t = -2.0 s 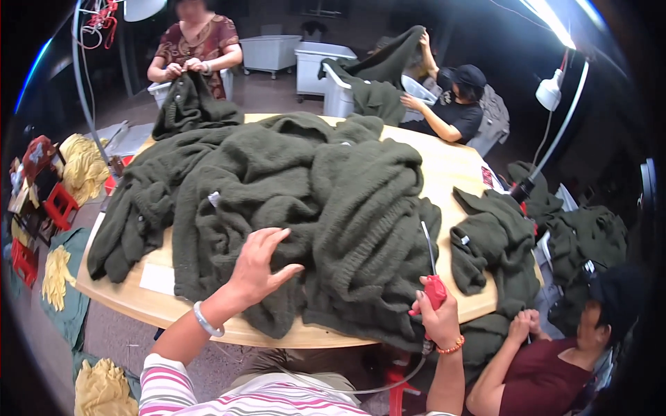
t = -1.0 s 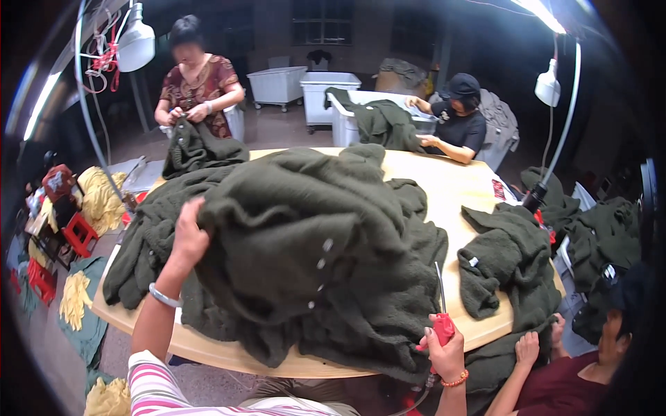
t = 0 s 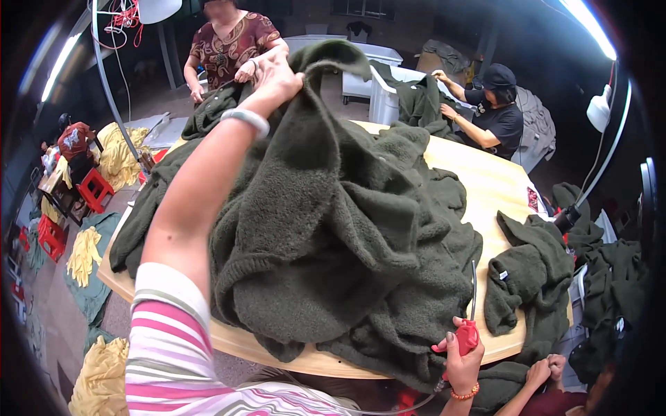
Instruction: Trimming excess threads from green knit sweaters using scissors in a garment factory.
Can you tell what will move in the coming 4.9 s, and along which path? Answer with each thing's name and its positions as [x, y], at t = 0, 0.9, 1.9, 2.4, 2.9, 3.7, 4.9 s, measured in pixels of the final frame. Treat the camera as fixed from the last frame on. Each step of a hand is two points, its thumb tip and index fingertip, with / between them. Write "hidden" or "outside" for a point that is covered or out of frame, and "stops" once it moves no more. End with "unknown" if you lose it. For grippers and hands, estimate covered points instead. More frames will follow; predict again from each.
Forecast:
red air blow gun with metal nozzle: [467, 336] [388, 343] [354, 321] [363, 302] [384, 334] [405, 341] [318, 289]
dark green knit cardigan: [317, 224] [302, 237] [302, 231] [304, 234] [293, 242] [292, 247] [286, 245]
left hand: [299, 77]/[286, 56] [281, 270]/[291, 236] [303, 223]/[308, 207] [315, 231]/[322, 205] [296, 330]/[309, 296] [292, 297]/[296, 277] [253, 265]/[259, 250]
right hand: [451, 334]/[455, 321] [375, 348]/[382, 331] [343, 332]/[352, 314] [351, 318]/[364, 304] [370, 346]/[379, 331] [392, 349]/[400, 337] [310, 305]/[318, 287]

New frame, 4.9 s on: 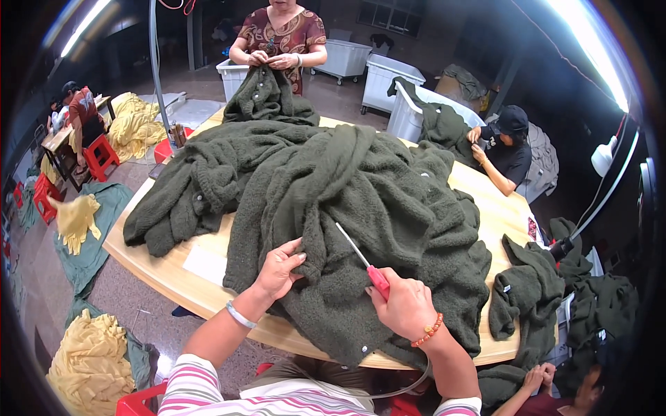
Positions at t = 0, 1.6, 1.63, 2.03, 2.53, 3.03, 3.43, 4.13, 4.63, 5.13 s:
red air blow gun with metal nozzle: [378, 280] [377, 247] [376, 248] [358, 294] [451, 337] [425, 363] [403, 333] [415, 301] [453, 305] [466, 314]
dark green knit cardigan: [338, 239] [344, 232] [344, 233] [343, 237] [350, 256] [338, 248] [335, 238] [330, 225] [335, 234] [344, 240]
left hand: [304, 255]/[310, 241] [330, 191]/[332, 191] [330, 192]/[331, 191] [319, 203]/[317, 205] [250, 169]/[253, 158] [335, 361]/[338, 361] [338, 352]/[348, 347] [334, 322]/[326, 302] [322, 300]/[316, 280] [259, 214]/[259, 207]
right hand: [370, 294]/[376, 278] [368, 262]/[379, 254] [367, 262]/[378, 254] [359, 306]/[368, 296] [436, 341]/[441, 330] [414, 366]/[416, 357] [388, 340]/[389, 323] [396, 306]/[393, 293] [432, 305]/[428, 290] [445, 315]/[442, 298]

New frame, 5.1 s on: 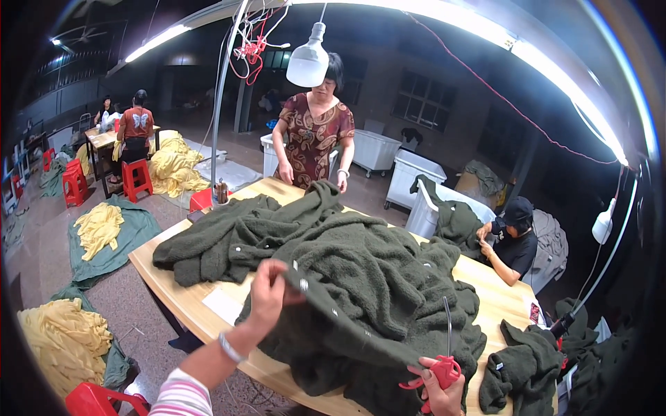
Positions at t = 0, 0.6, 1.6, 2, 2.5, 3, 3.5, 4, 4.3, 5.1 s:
red air blow gun with metal nozzle: [446, 371] [379, 353] [368, 327] [373, 332] [380, 351] [384, 353] [386, 378] [378, 364] [380, 361] [387, 368]
dark green knit cardigan: [349, 302] [348, 295] [338, 288] [335, 289] [337, 286] [339, 292] [337, 292] [341, 290] [337, 289] [330, 290]
left hand: [285, 272]/[287, 267] [319, 249]/[321, 243] [330, 262]/[337, 265] [326, 264]/[333, 272] [337, 281]/[345, 285] [345, 289]/[352, 296] [348, 303]/[355, 306] [349, 313]/[355, 314] [348, 311]/[353, 313] [327, 277]/[331, 281]
right hand: [427, 370]/[426, 358] [368, 356]/[372, 349] [359, 333]/[363, 326] [362, 336]/[366, 329] [369, 356]/[375, 350] [371, 357]/[376, 349] [375, 385]/[382, 377] [367, 371]/[372, 365] [371, 376]/[377, 371] [376, 369]/[376, 360]

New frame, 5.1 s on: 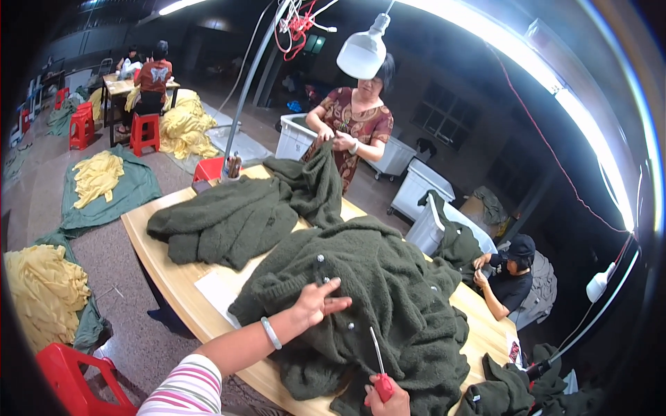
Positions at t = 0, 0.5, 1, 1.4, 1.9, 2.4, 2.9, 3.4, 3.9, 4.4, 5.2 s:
red air blow gun with metal nozzle: [383, 387] [367, 377] [375, 395] [353, 408] outside outside outside outside outside outside outside
dark green knit cardigan: [338, 296] [339, 297] [335, 300] [336, 312] [370, 373] [529, 341] [504, 415] stops
dark green knit cardigan: hidden hidden hidden hidden [460, 395] [460, 395] [419, 378] [376, 345] [376, 347] [426, 386] [431, 371]
left hand: [337, 282]/[339, 286] [333, 293]/[337, 294] [314, 323]/[313, 317] [279, 308]/[281, 300] outside outside [406, 348]/[407, 318] [287, 216]/[298, 204] [359, 235]/[369, 226] [463, 368]/[485, 328] [423, 396]/[421, 392]
right hand: [371, 387]/[373, 377] [356, 383]/[362, 375] [360, 398]/[366, 389] [344, 413]/[350, 402] [355, 414]/[361, 402] [558, 378]/[563, 368] [460, 415]/outside outside/[435, 414] outside/[419, 415] outside outside

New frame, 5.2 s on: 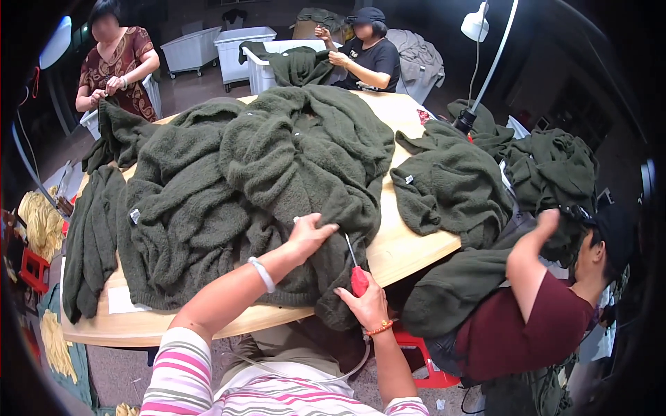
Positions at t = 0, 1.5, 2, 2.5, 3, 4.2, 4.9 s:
red air blow gun with metal nozzle: [359, 281] [364, 342] [373, 339] [358, 353] [369, 349] [371, 353] [410, 329]
dark green knit cardigan: [307, 198] [292, 228] [291, 230] [288, 232] [287, 237] [292, 227] [280, 206]
left hand: [334, 225]/[332, 221] [316, 277]/[314, 270] [320, 303]/[318, 289] [309, 300]/[310, 294] [310, 325]/[309, 311] [311, 335]/[314, 310] [308, 224]/[316, 215]
right hand: [339, 289]/[359, 272] [356, 349]/[361, 335] [360, 347]/[367, 334] [350, 360]/[358, 347] [358, 355]/[364, 343] [360, 361]/[365, 350] [394, 332]/[396, 328]

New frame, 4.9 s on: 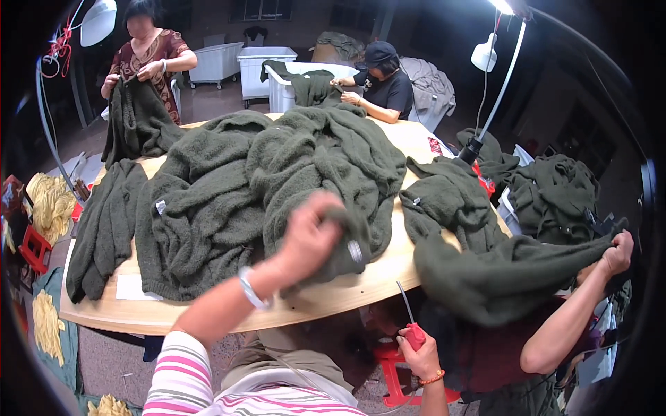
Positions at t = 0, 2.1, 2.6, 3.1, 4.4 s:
red air blow gun with metal nozzle: [414, 336] [360, 229] [364, 283] [402, 248] [296, 295]
dark green knit cardigan: [312, 203] [242, 243] [252, 240] [241, 240] [234, 259]
left hand: [331, 224]/[339, 216] [134, 229]/[128, 222] [226, 226]/[230, 211] [145, 230]/[149, 229] [266, 300]/[259, 273]
right hand: [399, 339]/[401, 335] [352, 238]/[355, 224] [349, 299]/[365, 272] [393, 255]/[393, 240] [298, 304]/[298, 292]

